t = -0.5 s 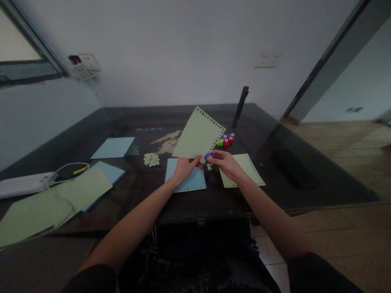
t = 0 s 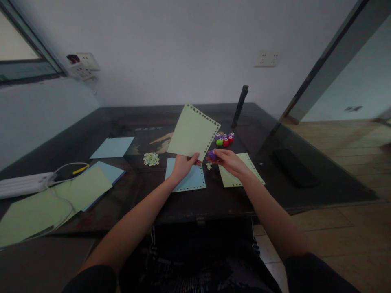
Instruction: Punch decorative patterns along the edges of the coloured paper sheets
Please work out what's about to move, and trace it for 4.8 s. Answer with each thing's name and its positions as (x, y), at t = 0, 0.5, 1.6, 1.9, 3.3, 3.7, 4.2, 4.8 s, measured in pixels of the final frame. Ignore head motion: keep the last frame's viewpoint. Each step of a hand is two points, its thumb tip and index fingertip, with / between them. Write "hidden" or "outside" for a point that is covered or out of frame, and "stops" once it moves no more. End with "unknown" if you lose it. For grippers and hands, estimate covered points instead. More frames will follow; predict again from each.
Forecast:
green paper sheet with punched edges: (193, 133) (194, 133) (194, 135) (195, 136) (210, 144) (215, 148) (224, 143) (241, 165)
purple craft punch: (212, 155) (213, 154) (221, 153) (219, 149) hidden hidden hidden (234, 144)
left hand: (199, 154)/(199, 161) (199, 154)/(199, 160) (198, 156)/(198, 162) (197, 156)/(198, 162) (201, 157)/(201, 159) (199, 155)/(199, 152) (206, 151)/(205, 152) (223, 168)/(223, 163)
right hand: (213, 150)/(210, 154) (212, 149)/(211, 155) (213, 153)/(211, 150) (215, 153)/(217, 145) (230, 141)/(227, 143) (231, 146)/(232, 146) (239, 145)/(241, 143) (253, 162)/(251, 158)

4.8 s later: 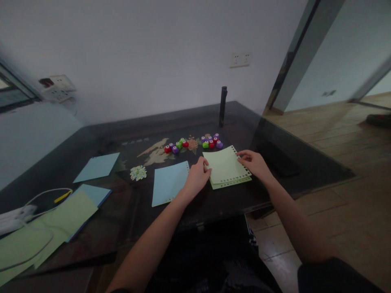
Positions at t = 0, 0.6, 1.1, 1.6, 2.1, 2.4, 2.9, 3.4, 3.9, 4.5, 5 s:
green paper sheet with punched edges: (226, 165) (225, 170) (225, 170) (225, 170) (226, 170) (225, 169) (220, 172) stops
blue paper sheet with punched edges: (170, 182) (170, 182) (170, 182) (170, 182) (170, 182) (170, 182) (170, 182) (170, 182) (164, 185) (162, 182) (167, 165)
left hand: (209, 171)/(208, 166) (210, 175)/(210, 170) (210, 176)/(211, 172) (213, 176)/(213, 174) (220, 190)/(221, 184) (219, 188)/(221, 184) (204, 177)/(206, 174) (166, 174)/(166, 165) (167, 176)/(167, 166) (162, 169)/(158, 159) (167, 171)/(169, 174)
right hand: (238, 160)/(236, 157) (238, 164)/(236, 162) (238, 164)/(236, 163) (239, 164)/(237, 162) (239, 164)/(237, 162) (239, 164)/(236, 162) (231, 158)/(229, 157) (183, 168)/(180, 161) (185, 169)/(182, 163) (183, 165)/(185, 166) (190, 151)/(189, 150)

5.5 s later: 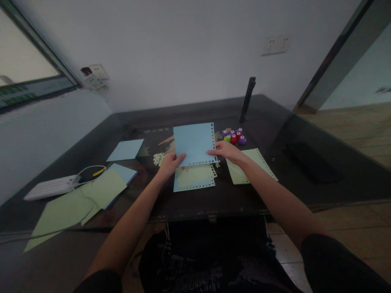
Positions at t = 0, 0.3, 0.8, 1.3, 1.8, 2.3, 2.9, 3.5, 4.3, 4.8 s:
blue paper sheet with punched edges: (195, 144) (198, 142) (231, 123) (235, 124) (236, 124) (235, 125) (230, 127) stops
purple craft punch: (196, 141) (196, 141) (196, 141) (196, 141) (196, 141) (196, 140) (205, 150) (211, 150) (209, 146) (210, 146)
left hand: (186, 155)/(185, 159) (187, 153)/(187, 159) (191, 153)/(193, 153) (204, 166)/(203, 155) (196, 143)/(195, 137) (199, 143)/(196, 139) (211, 151)/(210, 147) (212, 150)/(213, 148) (211, 147)/(209, 146) (210, 146)/(207, 147)
right hand: (207, 154)/(206, 153) (208, 155)/(207, 152) (230, 141)/(230, 139) (232, 142)/(232, 139) (232, 142)/(233, 139) (231, 143)/(231, 140) (228, 145)/(228, 141) (226, 145)/(226, 142) (226, 144)/(226, 141) (224, 146)/(225, 146)

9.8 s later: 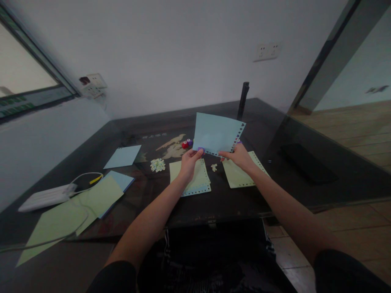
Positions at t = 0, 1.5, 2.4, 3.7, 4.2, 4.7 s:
blue paper sheet with punched edges: (218, 135) (224, 140) (229, 134) (229, 134) (233, 131) (262, 124)
purple craft punch: (201, 151) (207, 154) (210, 156) (210, 159) (207, 157) (214, 151)
left hand: (203, 150)/(203, 149) (210, 154)/(211, 153) (206, 152)/(213, 154) (214, 160)/(213, 163) (210, 158)/(211, 158) (217, 154)/(216, 151)
right hand: (219, 153)/(220, 155) (226, 147)/(228, 142) (231, 141)/(234, 137) (232, 141)/(234, 137) (234, 139)/(236, 135) (259, 136)/(262, 130)

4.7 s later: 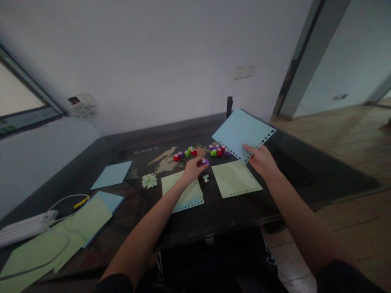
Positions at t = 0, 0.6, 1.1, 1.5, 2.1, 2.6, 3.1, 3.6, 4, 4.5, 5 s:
blue paper sheet with punched edges: (243, 135) (248, 143) (234, 155) (227, 162) (235, 175) stops
purple craft punch: (205, 162) (213, 156) stops
left hand: (207, 165)/(207, 162) (215, 159)/(215, 154) (209, 153)/(211, 156) (209, 165)/(208, 167) (218, 177)/(214, 173) (218, 182)/(216, 176) (242, 204)/(243, 189) (237, 195)/(241, 187) (239, 194)/(241, 182) (175, 182)/(175, 174) (177, 187)/(175, 172)
right hand: (243, 146)/(244, 140) (250, 152)/(253, 147) (241, 158)/(241, 155) (235, 163)/(235, 161) (244, 165)/(243, 157) (244, 169)/(243, 160) (237, 164)/(234, 160) (235, 163)/(233, 162) (235, 163)/(232, 159) (193, 176)/(189, 171) (189, 177)/(183, 165)

